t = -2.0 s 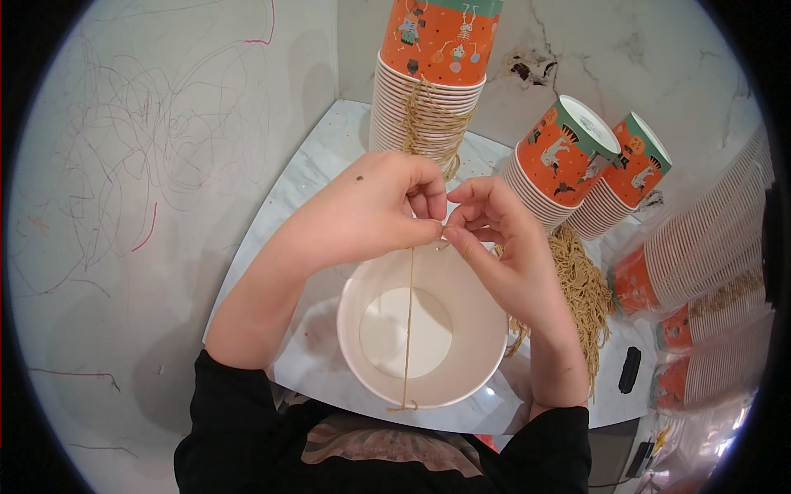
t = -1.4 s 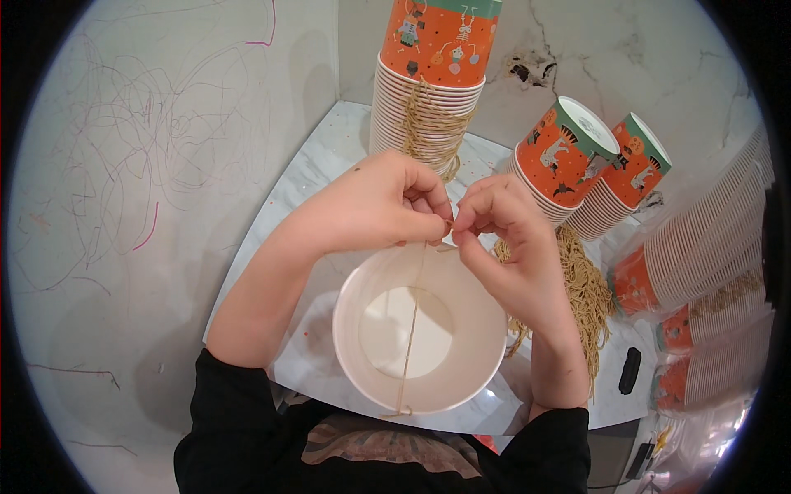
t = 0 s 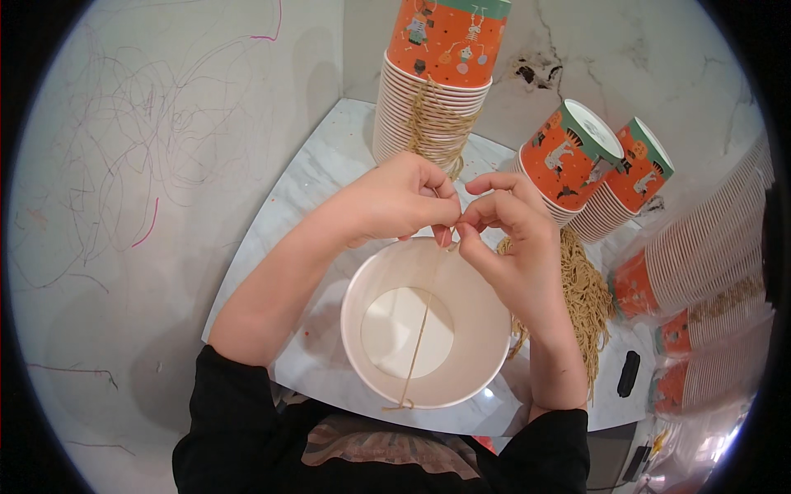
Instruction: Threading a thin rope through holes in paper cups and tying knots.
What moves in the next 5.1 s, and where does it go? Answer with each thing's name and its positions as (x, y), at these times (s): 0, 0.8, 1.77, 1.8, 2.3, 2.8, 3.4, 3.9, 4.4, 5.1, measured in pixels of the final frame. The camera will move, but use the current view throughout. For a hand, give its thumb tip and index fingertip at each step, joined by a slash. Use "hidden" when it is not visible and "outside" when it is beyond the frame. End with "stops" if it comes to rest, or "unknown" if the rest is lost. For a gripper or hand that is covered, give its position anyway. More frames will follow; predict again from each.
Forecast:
orange Halloween paper cup: (426, 324) (450, 305) (456, 285) (456, 285) (452, 276) (456, 270) (462, 272) (445, 284) (440, 254) (483, 247)
thin tan rope: (425, 315) (418, 296) (403, 293) (403, 293) (469, 226) (497, 202) (492, 205) (488, 204) (468, 186) (467, 199)
left hand: (457, 219)/(453, 220) (483, 196)/(492, 187) (487, 195)/(485, 176) (489, 196)/(486, 178) (491, 186)/(489, 193) (483, 190)/(476, 200) (485, 201)/(473, 209) (496, 209)/(488, 192) (418, 132)/(410, 120) (436, 157)/(432, 126)
right hand: (460, 233)/(471, 221) (520, 192)/(516, 184) (513, 193)/(510, 186) (515, 192)/(510, 186) (504, 199)/(501, 188) (513, 200)/(521, 188) (506, 217)/(510, 209) (499, 229)/(509, 218) (516, 233)/(523, 224) (539, 207)/(545, 203)

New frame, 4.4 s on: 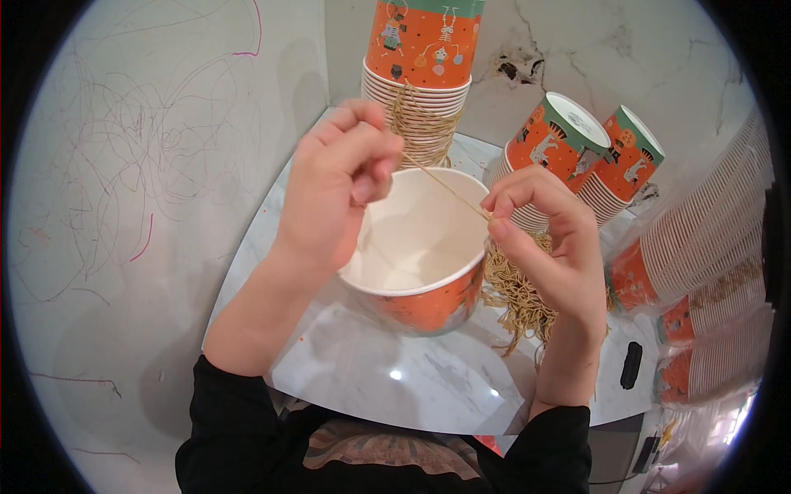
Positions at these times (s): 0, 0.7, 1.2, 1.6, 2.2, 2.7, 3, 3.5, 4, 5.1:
orange Halloween paper cup: (418, 253) (465, 245) (448, 278) (454, 283) (458, 280) (424, 238) (341, 133) (342, 240) (429, 158) (343, 187)
thin tan rope: (442, 184) (446, 198) (457, 216) (434, 234) (413, 264) (349, 211) (382, 242) (429, 286) hidden hidden
left hand: (389, 135)/(381, 124) (410, 158)/(408, 128) (451, 227)/(445, 211) (422, 233)/(412, 227) (436, 188)/(415, 189) (397, 162)/(409, 143) (292, 135)/(304, 106) (301, 151)/(349, 144) (296, 167)/(341, 195) (327, 186)/(310, 166)
right hand: (495, 228)/(502, 219) (519, 201)/(525, 196) (475, 217)/(482, 211) (454, 231)/(458, 223) (466, 240)/(470, 225) (408, 483)/(435, 471) outside/(478, 481) (424, 335)/(426, 198) (450, 226)/(493, 140) (342, 215)/(369, 168)

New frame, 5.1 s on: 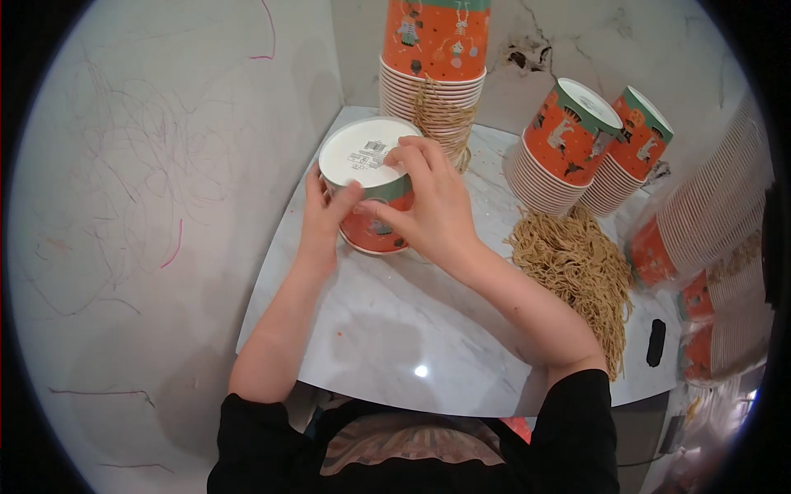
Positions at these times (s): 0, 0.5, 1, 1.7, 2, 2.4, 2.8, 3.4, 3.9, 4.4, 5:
orange Halloween paper cup: (370, 183) (351, 177) (358, 196) (337, 166) (326, 164) (366, 184) (367, 195) (377, 209) (352, 184) (341, 179) (350, 176)
thin tan rope: hidden (396, 234) (407, 228) (370, 221) (374, 218) (425, 217) (419, 224) (434, 235) (404, 223) (394, 215) (406, 209)
orange Halloween paper cup: (570, 132) (570, 132) (570, 132) (570, 132) (570, 132) (570, 132) (570, 132) (570, 132) (570, 132) (570, 134) (604, 95)
left hand: (355, 182)/(333, 165) (340, 173)/(312, 161) (337, 196)/(319, 164) (267, 153)/(309, 156) (246, 153)/(301, 146) (285, 157)/(341, 166) (279, 166)/(327, 170) (322, 206)/(327, 174) (335, 188)/(310, 154) (311, 183)/(297, 147) (327, 192)/(266, 157)
right hand: (371, 209)/(395, 162) (409, 235)/(408, 231) (417, 230)/(425, 230) (394, 277)/(387, 256) (423, 226)/(421, 206) (442, 201)/(457, 185) (444, 212)/(454, 200) (440, 200)/(440, 197) (482, 160)/(484, 152) (592, 131)/(604, 116) (630, 119)/(641, 113)

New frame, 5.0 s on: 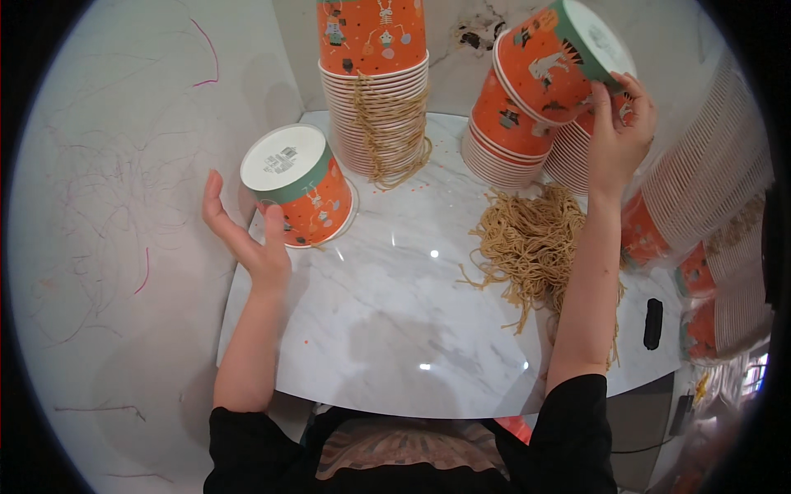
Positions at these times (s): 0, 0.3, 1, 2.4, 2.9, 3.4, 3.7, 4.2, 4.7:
orange Halloween paper cup: (562, 59) (571, 53) (410, 166) (532, 68) stops
orange Halloween paper cup: hidden hidden (406, 252) (413, 202) (421, 226) (443, 264) (449, 273) (435, 278) (431, 290)
thin tan rope: hidden hidden hidden hidden hidden hidden (525, 206) (392, 214) (429, 200)
left hand: (276, 204)/(216, 178) (323, 233)/(263, 193) (362, 244)/(374, 229) (371, 245)/(368, 197) (361, 262)/(363, 229) (388, 335)/(416, 295) (390, 365)/(427, 311) (353, 307)/(375, 273) (414, 230)/(405, 199)
right hand: (596, 83)/(609, 74) (610, 80)/(626, 69) (472, 151)/(480, 123) (496, 222)/(497, 216) (508, 259)/(512, 248) (496, 254)/(498, 243) (527, 202)/(529, 200) (380, 171)/(383, 161) (425, 161)/(422, 155)

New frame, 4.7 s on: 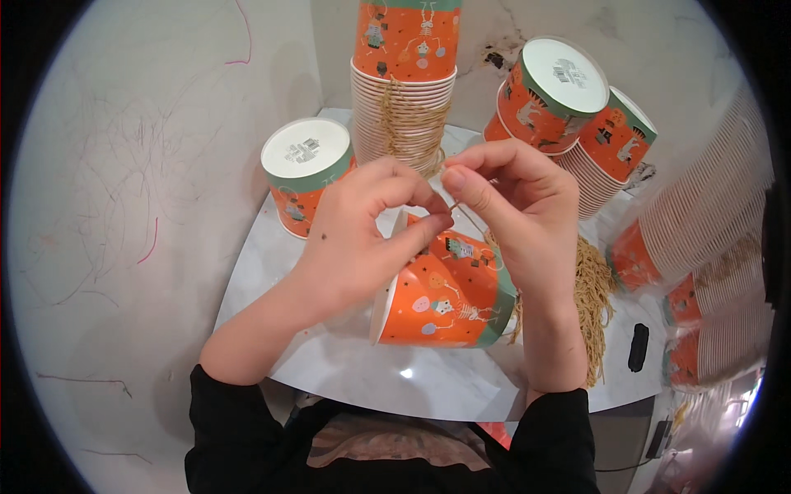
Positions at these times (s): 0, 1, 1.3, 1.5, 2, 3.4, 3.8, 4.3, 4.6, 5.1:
orange Halloween paper cup: (445, 290) (445, 290) (453, 354) (436, 303) (419, 244) (432, 225) (433, 229) (440, 221) (439, 228) (463, 237)
thin tan rope: (455, 206) (457, 211) (475, 198) (478, 220) (438, 208) (452, 172) (457, 159) (459, 163) (458, 175) (493, 179)
left hand: (434, 233)/(430, 203) (387, 255)/(402, 245) (380, 312)/(441, 298) (391, 252)/(424, 233) (394, 182)/(395, 167) (431, 170)/(430, 134) (433, 160)/(454, 153) (432, 151)/(447, 152) (437, 159)/(446, 162) (455, 167)/(456, 171)
right hand: (460, 170)/(456, 164) (464, 216)/(467, 206) (491, 203)/(493, 195) (494, 224)/(496, 213) (446, 215)/(450, 208) (464, 180)/(471, 173) (470, 168)/(475, 161) (475, 169)/(479, 160) (475, 178)/(479, 170) (515, 177)/(509, 176)

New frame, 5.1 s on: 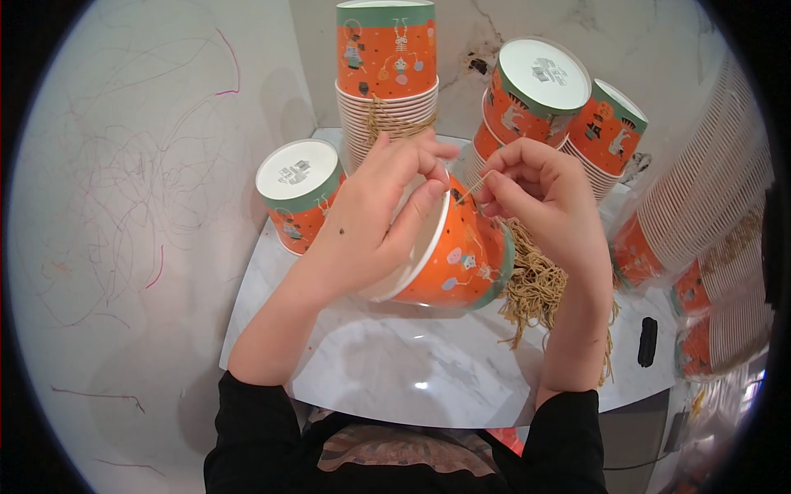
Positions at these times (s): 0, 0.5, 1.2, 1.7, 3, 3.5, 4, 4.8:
orange Halloween paper cup: (447, 247) (441, 335) (458, 328) (442, 338) (448, 329) (448, 329) (445, 322) (445, 297)
thin tan rope: (472, 188) (439, 215) (411, 233) (394, 248) (402, 221) (409, 225) (416, 214) (434, 196)
left hand: (432, 180)/(434, 184) (428, 189)/(422, 184) (385, 228)/(355, 245) (384, 223)/(366, 234) (412, 235)/(399, 223) (411, 238)/(417, 228) (421, 213)/(422, 218) (436, 182)/(433, 175)
right hand: (496, 183)/(490, 182) (440, 228)/(443, 229) (438, 235)/(438, 234) (416, 256)/(411, 251) (431, 230)/(428, 219) (446, 236)/(443, 228) (428, 239)/(439, 223) (446, 188)/(448, 192)

